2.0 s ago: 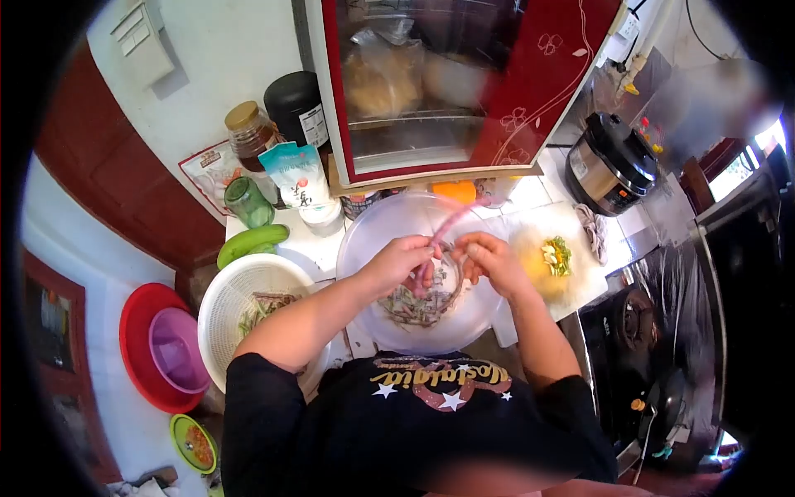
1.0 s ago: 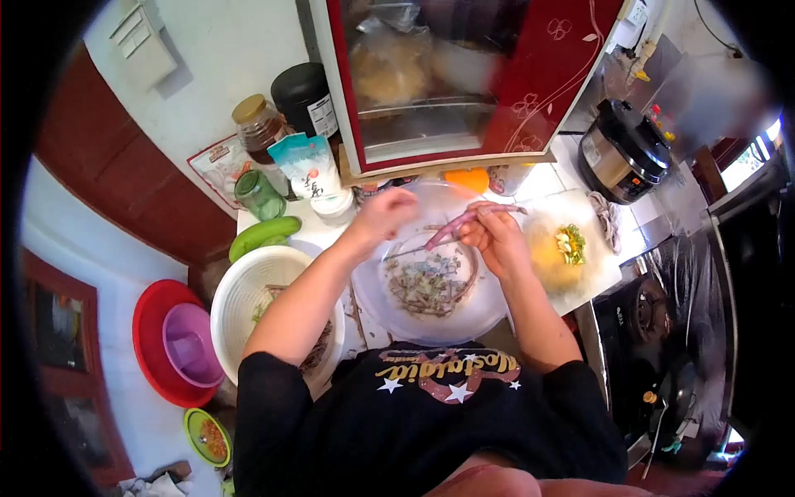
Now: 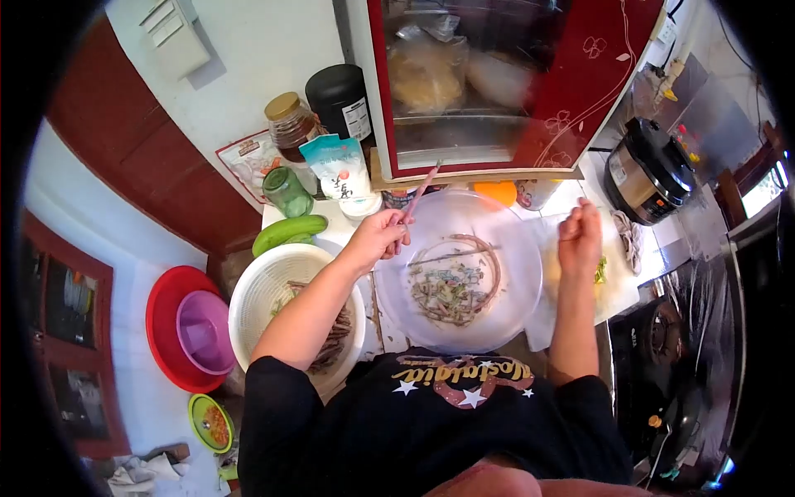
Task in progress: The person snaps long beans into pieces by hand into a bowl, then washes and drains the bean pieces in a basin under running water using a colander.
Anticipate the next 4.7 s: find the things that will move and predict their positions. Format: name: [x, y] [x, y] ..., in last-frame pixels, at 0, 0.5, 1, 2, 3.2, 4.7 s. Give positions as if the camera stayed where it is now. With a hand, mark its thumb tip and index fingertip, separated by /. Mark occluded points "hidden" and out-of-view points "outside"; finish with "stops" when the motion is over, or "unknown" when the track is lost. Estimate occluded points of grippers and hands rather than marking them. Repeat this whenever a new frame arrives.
purple long bean: [417, 199] [471, 239] [411, 186] [459, 235] [448, 236] [460, 250]
left hand: [403, 226]/[411, 221] [460, 269]/[457, 277] [415, 192]/[421, 191] [447, 242]/[450, 251] [448, 228]/[448, 226] [455, 242]/[454, 241]
right hand: [588, 208]/[582, 198] [482, 221]/[478, 219] [511, 232]/[514, 237] [475, 229]/[475, 228] [466, 231]/[467, 237] [466, 256]/[467, 254]

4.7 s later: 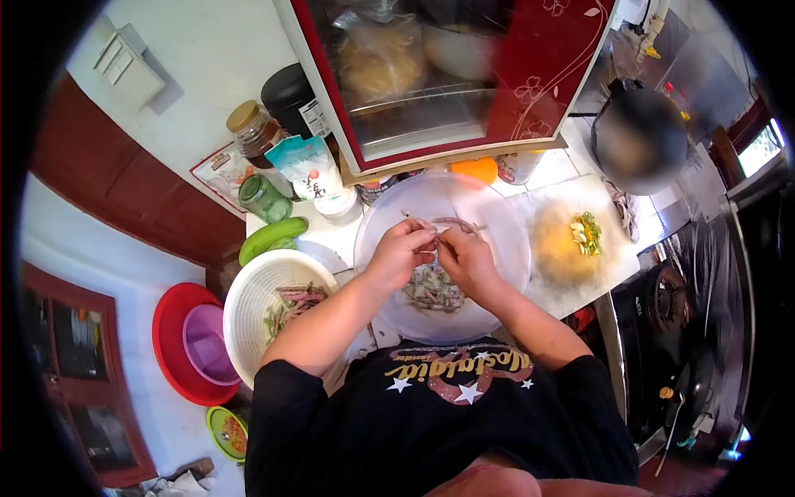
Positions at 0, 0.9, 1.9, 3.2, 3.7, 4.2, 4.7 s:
purple long bean: [465, 224] hidden [475, 236] [454, 231] [397, 212] [456, 229] [478, 219]
left hand: [430, 231]/[428, 229] [408, 251]/[412, 242] [305, 276]/[307, 269] [452, 245]/[451, 242] [372, 190]/[378, 188] [405, 271]/[415, 264] [423, 249]/[428, 255]
right hand: [441, 244]/[443, 242] [447, 235]/[442, 214] [483, 279]/[480, 275] [460, 236]/[462, 227] [466, 272]/[459, 252] [464, 211]/[457, 212] [484, 207]/[479, 207]

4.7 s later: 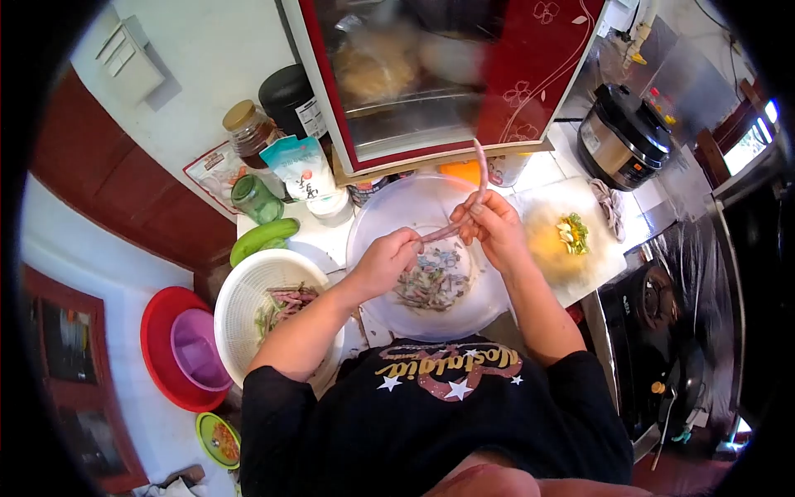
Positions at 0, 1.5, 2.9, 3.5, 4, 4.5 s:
purple long bean: [470, 215] [478, 202] [469, 222] [426, 207] [429, 233] [419, 235]
left hand: [416, 245]/[420, 251] [429, 246]/[433, 240] [391, 196]/[395, 195] [432, 211]/[429, 217] [420, 255]/[432, 237] [421, 220]/[426, 229]
right hand: [475, 204]/[470, 204] [484, 207]/[478, 196] [495, 200]/[489, 200] [428, 239]/[426, 248] [452, 219]/[446, 225] [434, 211]/[437, 215]

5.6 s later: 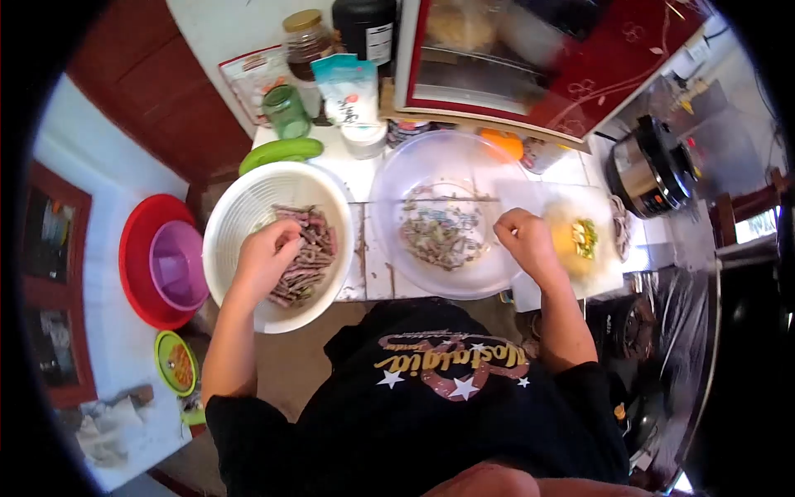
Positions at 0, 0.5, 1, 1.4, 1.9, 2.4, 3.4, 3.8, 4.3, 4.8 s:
translucent plastic basin: [453, 215] [453, 219] [457, 235] [531, 428] outside [562, 496] [579, 481] [580, 477] [578, 467] [576, 467]
left hand: [297, 243]/[295, 232] [416, 293]/[420, 304] [421, 334]/[422, 337] [481, 450]/[481, 447] outside outside outside [571, 496]/[568, 494] [566, 489]/[565, 487] [562, 484]/[562, 478]
right hand: [495, 234]/[504, 231] [507, 269]/[500, 275] [527, 332]/[520, 324] outside outside outside [619, 471]/[619, 471] [619, 485]/[631, 473] [618, 485]/[629, 477] [610, 484]/[616, 477]

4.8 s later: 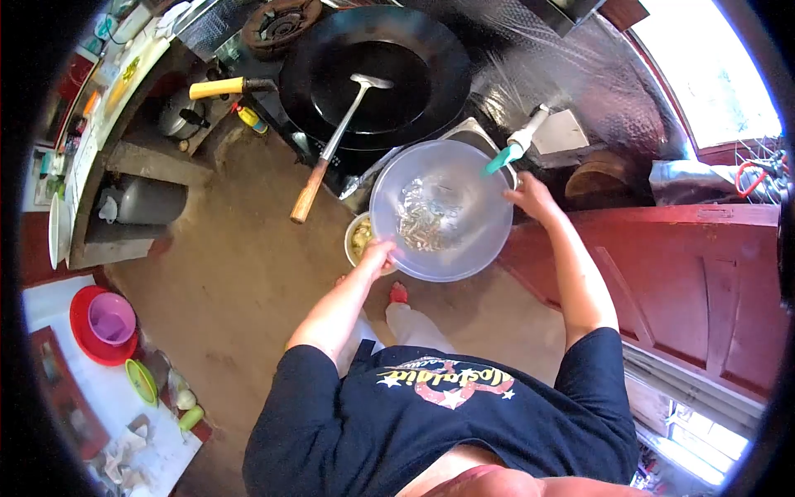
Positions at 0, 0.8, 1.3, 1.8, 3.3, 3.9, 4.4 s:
translucent plastic basin: [441, 211] [443, 210] [439, 203] [440, 212] [377, 298] [371, 282] [374, 281]
left hand: [393, 245]/[395, 236] [391, 237]/[393, 231] [388, 230]/[391, 223] [387, 235]/[392, 230] [332, 307]/[322, 289] [337, 276]/[336, 280] [337, 273]/[338, 276]
right hand: [505, 194]/[519, 178] [507, 165]/[516, 151] [508, 165]/[517, 146] [511, 178]/[507, 142] [420, 319]/[423, 316] [404, 259]/[408, 266] [403, 274]/[403, 279]

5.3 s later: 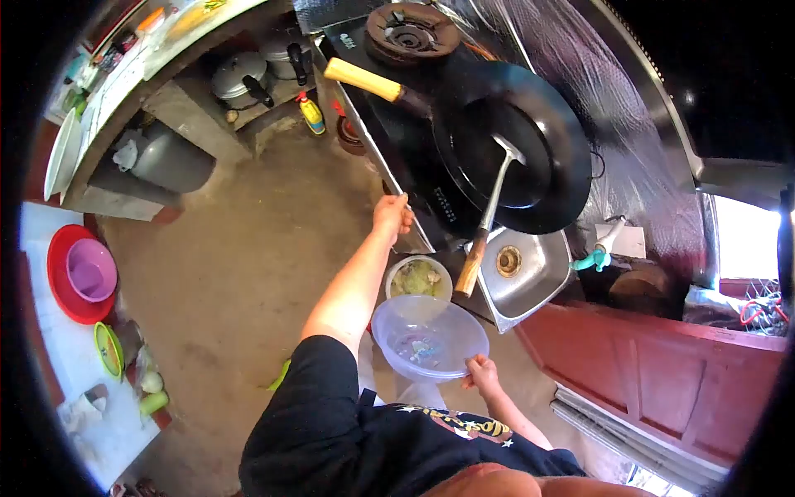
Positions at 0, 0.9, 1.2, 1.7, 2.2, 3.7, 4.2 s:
translucent plastic basin: [430, 337] [407, 348] [355, 349] [232, 276] [158, 187] [107, 194] [107, 206]
white plastic colander: [62, 154] [62, 154] [62, 154] [62, 154] [62, 160] [123, 199] [107, 221]
left hand: [405, 195]/[403, 202] [318, 346]/[326, 350] [315, 367]/[325, 369] [60, 240]/[77, 241] [50, 178]/[58, 178] [86, 233]/[92, 227] [85, 261]/[90, 256]
right hand: [469, 360]/[467, 367] [456, 369]/[454, 375] [411, 376]/[414, 381] [276, 297]/[280, 298] [177, 180]/[178, 125] [114, 195]/[128, 195] outside

